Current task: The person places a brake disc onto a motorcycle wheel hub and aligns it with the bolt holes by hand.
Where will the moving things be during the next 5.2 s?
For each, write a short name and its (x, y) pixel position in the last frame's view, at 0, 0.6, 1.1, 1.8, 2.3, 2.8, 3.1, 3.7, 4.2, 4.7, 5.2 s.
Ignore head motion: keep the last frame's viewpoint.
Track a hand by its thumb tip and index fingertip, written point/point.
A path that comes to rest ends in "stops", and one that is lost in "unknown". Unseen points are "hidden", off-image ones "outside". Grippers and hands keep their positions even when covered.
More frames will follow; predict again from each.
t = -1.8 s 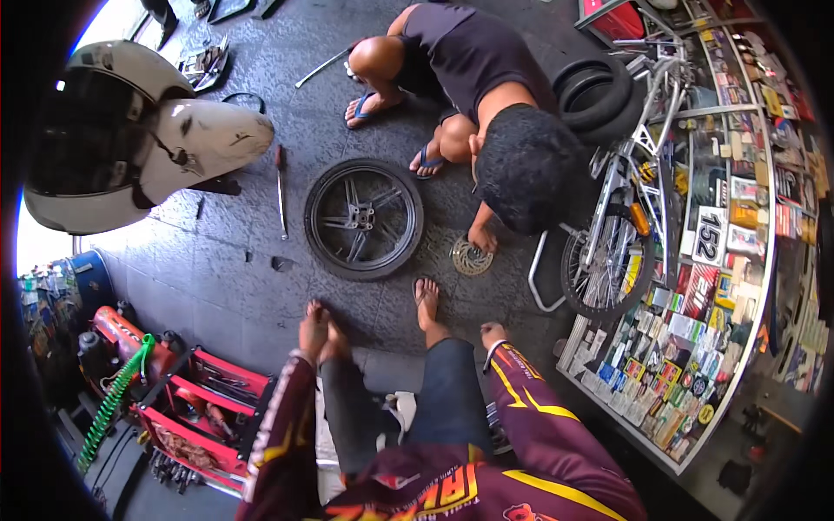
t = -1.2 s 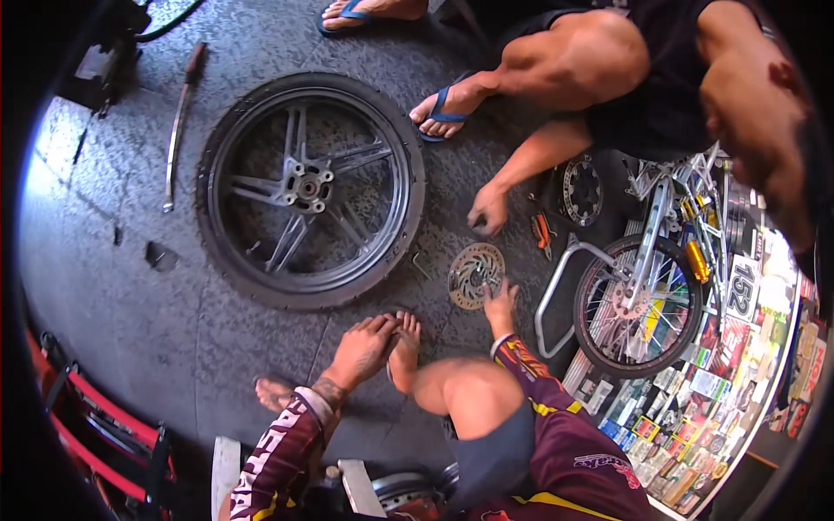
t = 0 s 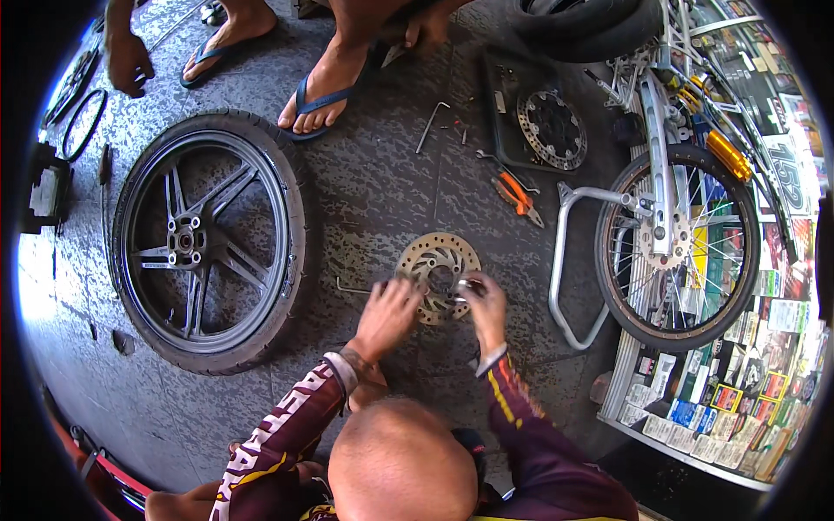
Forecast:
perforated steel brake disc: (439, 276) (439, 276) (439, 276) (428, 278) (406, 235) (213, 244) (192, 225) (205, 235) (207, 233) (186, 241) (186, 241)
handful of steel bolts: (464, 287) (482, 310) hidden hidden hidden hidden hidden hidden hidden (224, 305) (247, 309)
left hand: (411, 310)/(419, 276) (441, 299)/(439, 287) (453, 332)/(454, 298) (455, 313)/(477, 288) (372, 218)/(382, 214) (160, 267)/(171, 259) (162, 262)/(168, 258) (193, 284)/(202, 283) (176, 261)/(180, 258) (194, 292)/(213, 263) (220, 289)/(240, 289)
right hand: (462, 290)/(464, 279) (487, 288)/(480, 283) (484, 302)/(458, 304) (525, 310)/(508, 311) (498, 275)/(475, 273) (261, 219)/(271, 235) (217, 185)/(231, 187) (208, 182)/(225, 179) (225, 191)/(237, 189) (212, 295)/(204, 289) (213, 244)/(217, 239)

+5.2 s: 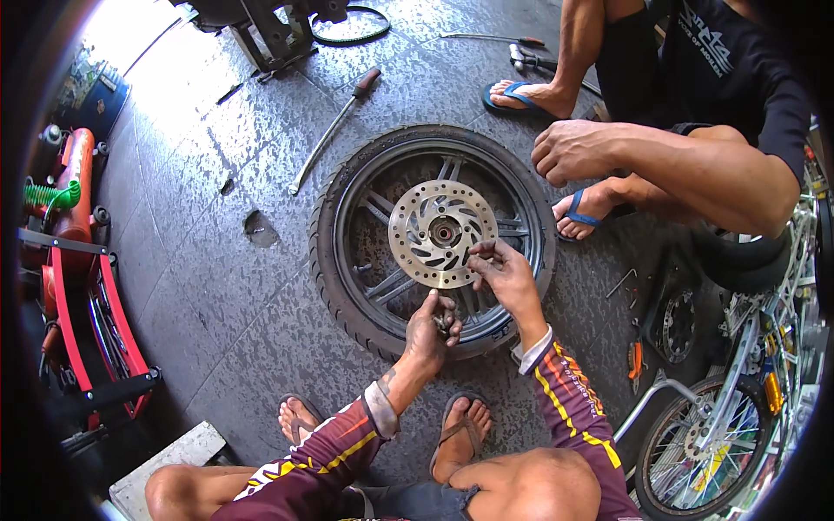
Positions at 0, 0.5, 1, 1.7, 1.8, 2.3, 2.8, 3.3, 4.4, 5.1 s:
handful of steel bolts: (443, 322) (438, 303) (452, 317) (476, 321) (471, 319) (400, 289) hidden hidden hidden hidden
steel disc bolt: hidden hidden hidden (483, 326) (476, 323) (458, 249) (452, 251) stops
left hand: (430, 289)/(450, 304) (418, 272)/(448, 274) (442, 287)/(462, 292) (460, 293)/(474, 285) (456, 294)/(466, 280) (406, 274)/(412, 279) (409, 272)/(414, 274) (416, 271)/(421, 274) (386, 259)/(397, 266) (413, 265)/(412, 273)
right hand: (470, 259)/(471, 257) (551, 305)/(557, 301) (521, 316)/(522, 308) (477, 330)/(478, 311) (466, 326)/(467, 309) (454, 256)/(460, 242) (452, 258)/(453, 243) (453, 258)/(458, 248) stops

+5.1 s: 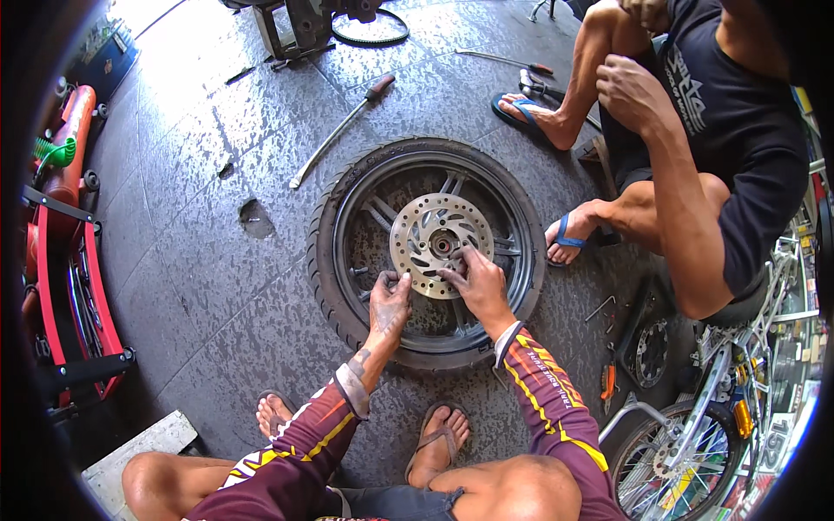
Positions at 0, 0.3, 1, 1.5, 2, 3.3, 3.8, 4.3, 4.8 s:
handful of steel bolts: hidden hidden hidden (396, 285) (400, 291) (370, 251) (375, 257) stops
left hand: (408, 272)/(405, 281) (406, 272)/(404, 277) (395, 268)/(396, 272) (385, 261)/(396, 263) (386, 260)/(405, 263) (389, 238)/(386, 240) (389, 243)/(390, 246) stops
right hand: (445, 271)/(457, 259) (449, 273)/(453, 261) (442, 279)/(451, 264) (445, 275)/(456, 266) (444, 269)/(460, 261) (452, 231)/(454, 217) (455, 236)/(451, 214) (453, 232)/(460, 221) (446, 225)/(465, 218)

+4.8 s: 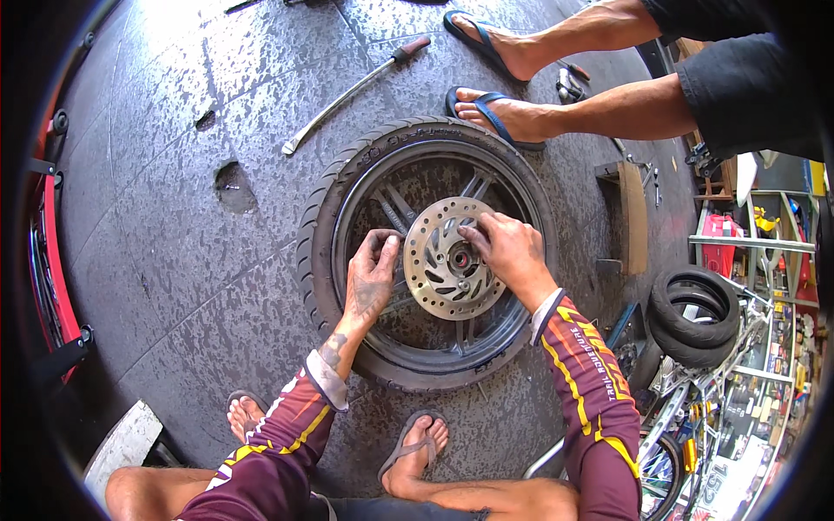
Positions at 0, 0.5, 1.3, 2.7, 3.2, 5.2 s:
handful of steel bolts: (377, 262) (375, 271) (449, 318) (440, 320) (437, 310) hidden
left hand: (394, 236)/(399, 240) (368, 223)/(393, 231) (441, 275)/(473, 284) (438, 283)/(457, 290) (435, 274)/(452, 276) (404, 258)/(396, 253)
right hand: (464, 232)/(484, 226) (460, 230)/(481, 224) (460, 304)/(461, 284) (478, 266)/(496, 247) (483, 273)/(495, 248) (443, 265)/(444, 251)

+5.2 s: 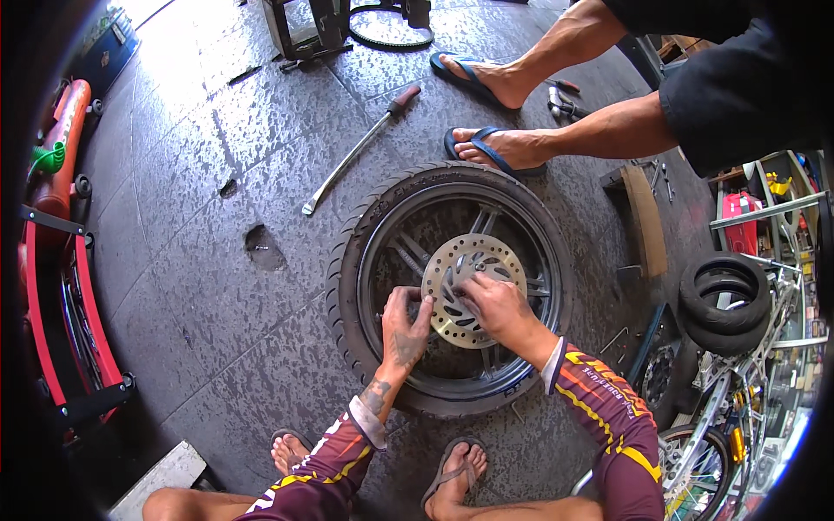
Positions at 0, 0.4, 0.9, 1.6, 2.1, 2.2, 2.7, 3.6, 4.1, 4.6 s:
L-shaped hex key: (516, 412) hidden hidden (513, 401) (517, 317) (506, 285) (479, 284) (476, 287) (473, 275) (483, 278)
left hand: (426, 298)/(419, 294) (432, 297)/(423, 294) (430, 290)/(418, 274) (444, 290)/(447, 277) (441, 295)/(441, 272) (453, 293)/(449, 272) (453, 290)/(449, 275) (452, 289)/(449, 272) (455, 285)/(449, 273) (450, 283)/(444, 271)
right hand: (462, 299)/(461, 286) (455, 298)/(470, 278) (463, 289)/(462, 268) (508, 412)/(524, 398) (496, 328)/(502, 311) (483, 288)/(488, 274) (473, 278)/(470, 269) (475, 284)/(470, 275) (452, 263)/(465, 251) (464, 272)/(467, 262)

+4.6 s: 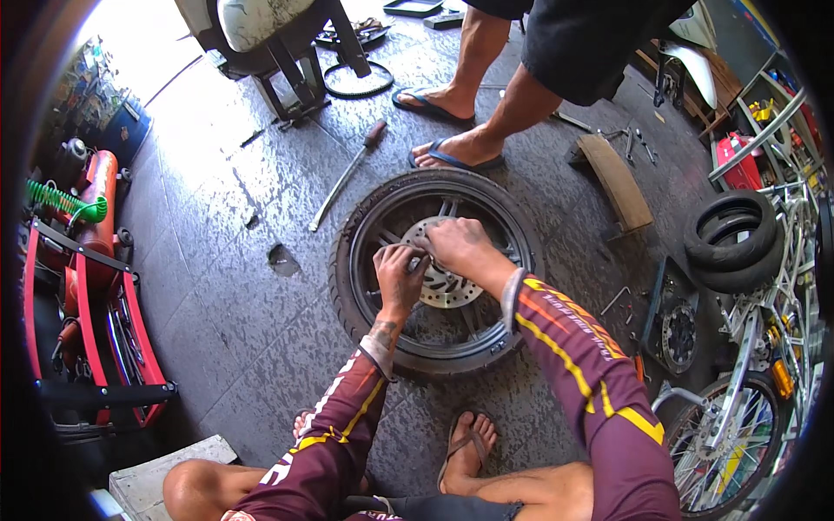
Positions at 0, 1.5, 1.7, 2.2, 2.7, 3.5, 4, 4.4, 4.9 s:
left hand: (424, 262)/(417, 253) (429, 268)/(429, 247) (433, 271)/(430, 247) (431, 265)/(428, 250) (432, 269)/(428, 249) (433, 266)/(430, 253) (439, 262)/(436, 248) (439, 260)/(436, 247) (431, 260)/(428, 251)
right hand: (426, 245)/(429, 239) (427, 259)/(439, 251) (417, 281)/(427, 269) (417, 243)/(430, 235) (426, 260)/(431, 250) (425, 254)/(438, 256) (441, 255)/(430, 245) (438, 255)/(434, 248) (429, 237)/(444, 239)

